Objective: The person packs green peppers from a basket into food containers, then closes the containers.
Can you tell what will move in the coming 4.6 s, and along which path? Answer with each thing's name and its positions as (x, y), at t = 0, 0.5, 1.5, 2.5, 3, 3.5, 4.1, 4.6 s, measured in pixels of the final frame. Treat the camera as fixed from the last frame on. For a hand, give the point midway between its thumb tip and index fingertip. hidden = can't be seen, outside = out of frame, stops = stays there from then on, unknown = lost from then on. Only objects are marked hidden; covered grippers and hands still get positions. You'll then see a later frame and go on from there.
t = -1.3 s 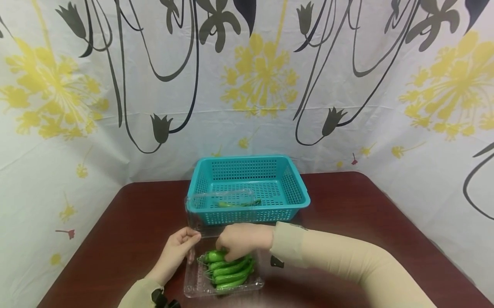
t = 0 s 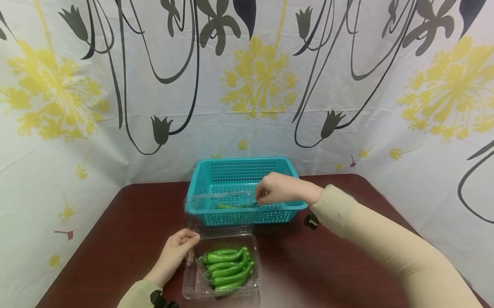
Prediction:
green pepper: (232, 206) (232, 206) (232, 206) (229, 205) (233, 201) (241, 191) (255, 187) (262, 188)
right hand: (260, 203) (246, 187) (233, 198) (235, 207) (239, 203) (249, 192) (262, 188) (270, 191)

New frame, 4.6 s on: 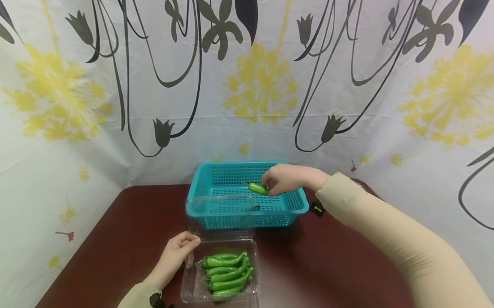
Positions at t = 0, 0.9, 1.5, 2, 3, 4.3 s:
green pepper: (263, 190) (241, 227) (224, 255) stops
right hand: (271, 193) (251, 230) (237, 257) (235, 257) (238, 257) (259, 192)

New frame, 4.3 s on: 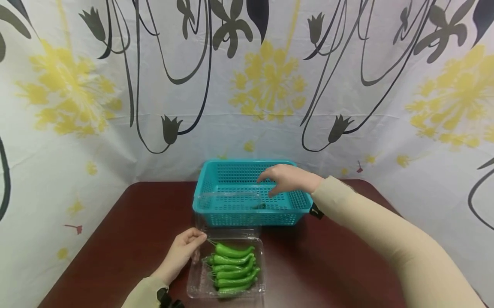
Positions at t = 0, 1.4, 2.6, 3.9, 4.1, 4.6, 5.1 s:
pair of green peppers: (259, 207) (259, 207) (252, 204) (258, 202) (258, 201) (264, 192) (269, 182)
right hand: (266, 191) (256, 209) (256, 211) (265, 206) (266, 203) (271, 196) (275, 186)

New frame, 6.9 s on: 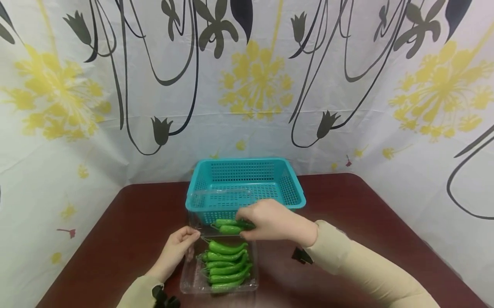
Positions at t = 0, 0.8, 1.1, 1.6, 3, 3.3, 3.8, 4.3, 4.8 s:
clear plastic clamshell container: (220, 252) (220, 252) (220, 252) (220, 252) (250, 243) (253, 243) stops
pair of green peppers: (235, 227) (221, 260) (221, 259) (228, 256) (262, 239) stops
left hand: (204, 234) (205, 234) (205, 233) (206, 233) (231, 225) (229, 220) (227, 218) (229, 223) (226, 232)
right hand: (243, 229) (233, 262) (232, 260) (235, 255) (287, 227) (288, 225) (287, 230) (283, 229) (280, 231)

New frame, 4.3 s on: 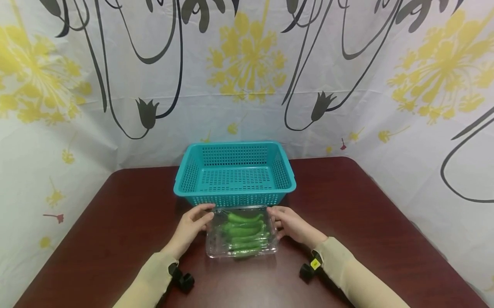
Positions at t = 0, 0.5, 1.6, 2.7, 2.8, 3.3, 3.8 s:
left hand: (218, 210) (214, 219) (214, 253) stops
right hand: (273, 215) (269, 217) (269, 215) (276, 232) (276, 239) (276, 246) unknown

